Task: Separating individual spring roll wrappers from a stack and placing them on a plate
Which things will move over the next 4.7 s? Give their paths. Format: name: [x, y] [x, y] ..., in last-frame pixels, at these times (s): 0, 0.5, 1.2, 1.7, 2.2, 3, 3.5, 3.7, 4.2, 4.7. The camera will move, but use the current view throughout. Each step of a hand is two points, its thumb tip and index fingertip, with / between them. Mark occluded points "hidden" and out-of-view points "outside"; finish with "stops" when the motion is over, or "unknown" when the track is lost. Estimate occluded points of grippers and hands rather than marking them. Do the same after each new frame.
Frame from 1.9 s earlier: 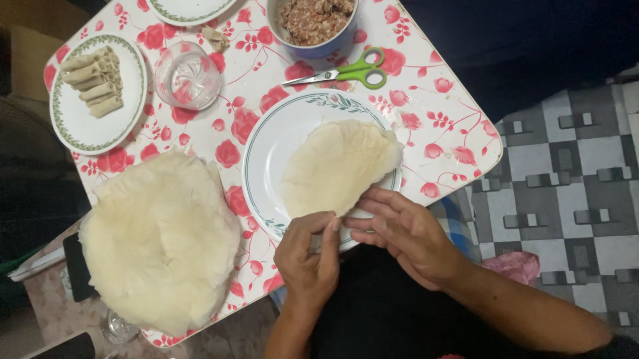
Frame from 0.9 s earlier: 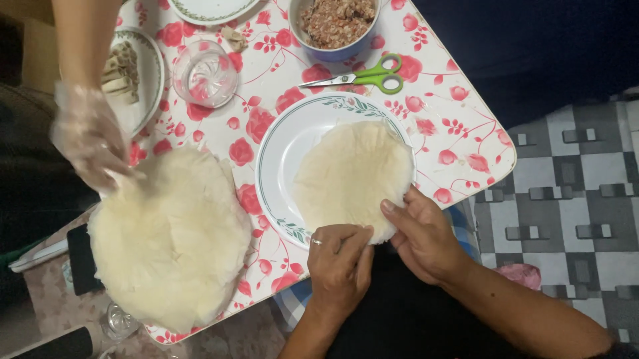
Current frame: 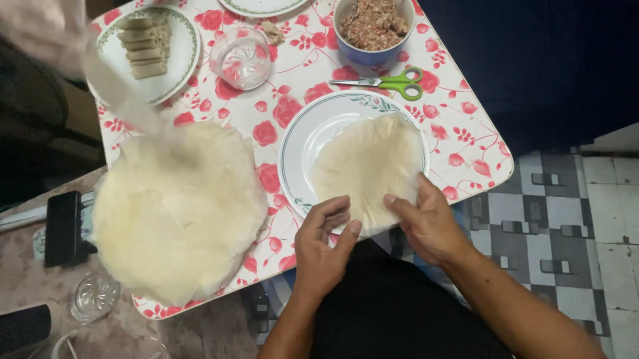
small stack of spring roll wrappers: [367, 172] [365, 148] [367, 155] [369, 152] [366, 155] [358, 155] [353, 147] [345, 151] [324, 143] [337, 122]
left hand: [356, 223]/[344, 199] [369, 175]/[348, 150] [368, 173]/[364, 179] [379, 167]/[380, 170] [372, 165]/[372, 168] [357, 160]/[357, 155] [350, 162]/[345, 156] [337, 157]/[331, 151] [306, 142]/[298, 141] [321, 121]/[300, 126]
right hand: [385, 194]/[386, 168] [365, 223]/[369, 170] [396, 168]/[387, 153] [396, 171]/[396, 149] [397, 173]/[396, 156] [380, 166]/[381, 146] [370, 179]/[371, 150] [375, 179]/[376, 150] [381, 185]/[377, 161] [370, 228]/[361, 194]

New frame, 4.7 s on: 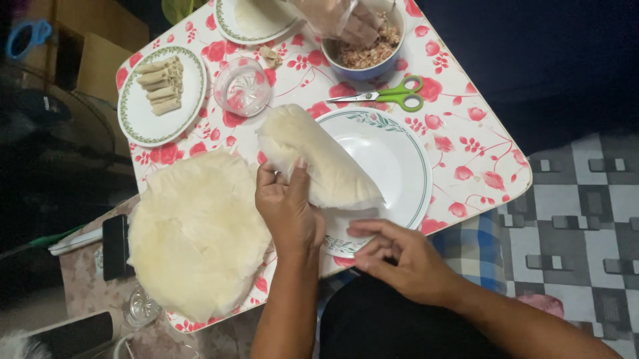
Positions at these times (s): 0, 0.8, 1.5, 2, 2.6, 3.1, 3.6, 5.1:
small stack of spring roll wrappers: [318, 160] [354, 164] [386, 156] [386, 158] [388, 163] [385, 167] [379, 173] [360, 193]
thin spring roll wrapper: hidden hidden hidden hidden [406, 157] [396, 153] [397, 155] [382, 173]
left hand: [301, 161]/[282, 166] [364, 176]/[345, 177] [402, 164]/[385, 163] [399, 170]/[387, 164] [393, 174]/[379, 166] [387, 172]/[376, 162] [368, 162]/[357, 148] [342, 159]/[334, 153]
right hand: [358, 263]/[351, 226] [399, 206]/[401, 175] [416, 183]/[414, 174] [420, 176]/[423, 153] [419, 168]/[418, 158] [397, 163]/[400, 162] [406, 159]/[406, 160] [370, 172]/[372, 167]

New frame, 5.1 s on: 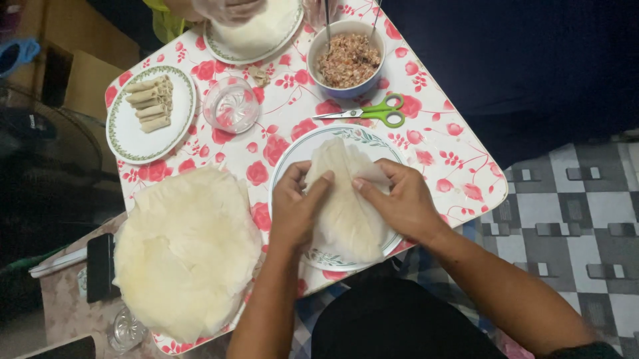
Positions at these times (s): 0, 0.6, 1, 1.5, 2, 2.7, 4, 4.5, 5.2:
small stack of spring roll wrappers: [344, 204] [342, 217] [335, 216] [328, 214] [320, 207] [313, 214] [306, 218] [294, 224] [285, 223]
thin spring roll wrapper: [365, 184] [362, 203] [366, 202] [369, 197] [370, 194] [366, 191] [369, 200] [367, 197] [370, 192]
left hand: [327, 172]/[319, 167] [330, 193]/[331, 180] [321, 199]/[318, 188] [306, 199]/[303, 189] [291, 199]/[288, 192] [294, 208]/[292, 201] [276, 224]/[284, 189] [261, 232]/[261, 194] [251, 233]/[243, 196]
right hand: [354, 184]/[356, 179] [349, 184]/[353, 161] [357, 179]/[362, 181] [366, 172]/[371, 175] [379, 166]/[384, 170] [345, 184]/[351, 181] [364, 169]/[365, 174] [368, 166]/[372, 172] [384, 162]/[385, 167]

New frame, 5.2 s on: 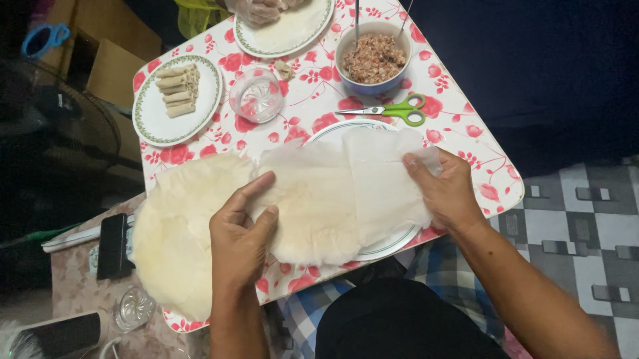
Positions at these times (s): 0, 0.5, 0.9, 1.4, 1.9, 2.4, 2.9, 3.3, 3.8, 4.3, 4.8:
small stack of spring roll wrappers: [308, 206] [300, 205] [298, 205] [284, 215] [327, 192] [331, 218] [327, 236] [317, 269] [305, 265] [295, 249] [287, 222]
thin spring roll wrapper: [389, 184] [391, 182] [395, 178] [412, 182] [439, 150] [350, 158] [175, 241] [83, 264] [140, 241] [153, 233] hidden
left hand: [274, 213]/[270, 178] [267, 215]/[258, 180] [263, 214]/[250, 182] [252, 222]/[240, 193] [298, 188]/[288, 159] [310, 250]/[298, 222] [298, 253]/[296, 237] [295, 269]/[297, 242] [289, 266]/[279, 243] [282, 260]/[272, 236] [277, 257]/[249, 225]
right hand: [405, 156]/[406, 161] [409, 152]/[410, 157] [417, 151]/[417, 156] [426, 153]/[428, 158] [435, 132]/[440, 134] [339, 140]/[344, 135] [154, 232]/[171, 232] [80, 228]/[97, 233] [134, 202]/[135, 204] [153, 186]/[154, 159] [303, 227]/[294, 205]

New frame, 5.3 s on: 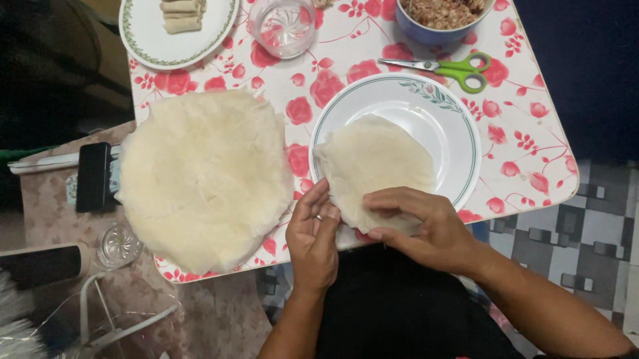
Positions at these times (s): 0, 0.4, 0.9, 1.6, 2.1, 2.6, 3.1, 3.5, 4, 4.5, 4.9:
small stack of spring roll wrappers: [376, 172] [382, 168] [379, 167] [376, 170] [372, 180] [362, 188] [350, 178] [347, 168] [351, 170] [359, 162] [358, 161]
thin spring roll wrapper: hidden hidden [378, 168] [376, 169] [369, 179] [379, 173] [395, 165] [416, 145] [426, 149] [439, 154] [451, 171]
left hand: [333, 211]/[321, 180] [349, 219]/[336, 186] [357, 217]/[333, 186] [348, 216]/[327, 189] [335, 216]/[306, 184] [335, 207]/[305, 167] [325, 188]/[314, 141] [314, 186]/[306, 146] [321, 190]/[312, 160] [365, 212]/[390, 204] [362, 220]/[386, 207]
right hand: [370, 233]/[368, 205] [368, 232]/[366, 199] [372, 220]/[365, 204] [362, 217]/[355, 203] [381, 200]/[377, 184] [407, 176]/[404, 161] [400, 166]/[407, 121] [430, 139]/[444, 101] [432, 150]/[446, 111] [439, 169]/[465, 125] [461, 198]/[505, 163]

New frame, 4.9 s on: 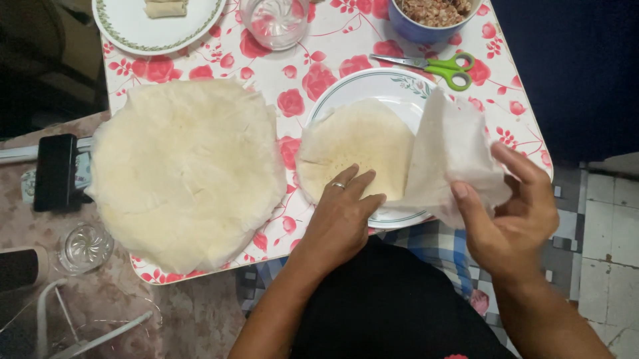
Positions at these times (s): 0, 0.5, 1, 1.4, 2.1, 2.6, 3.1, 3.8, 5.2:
small stack of spring roll wrappers: [355, 152] [361, 154] [361, 130] stops
thin spring roll wrapper: [449, 160] [487, 184] [520, 195] [480, 158] [351, 181] [382, 185] [380, 172] [412, 131] [452, 161]
left hand: [357, 212]/[380, 199] [355, 212]/[380, 200] [355, 211]/[380, 198] [389, 196]/[394, 171] [276, 165]/[350, 140] [298, 149]/[384, 135] [339, 169]/[343, 148] [419, 205]/[443, 153] [396, 202]/[400, 199]
right hand: [459, 185]/[500, 151] [503, 215]/[561, 192] [549, 202]/[612, 177] [482, 162]/[507, 106] [419, 219]/[419, 202] [432, 181]/[429, 150] [443, 152]/[441, 137] [447, 159]/[395, 163] [534, 109]/[468, 79]

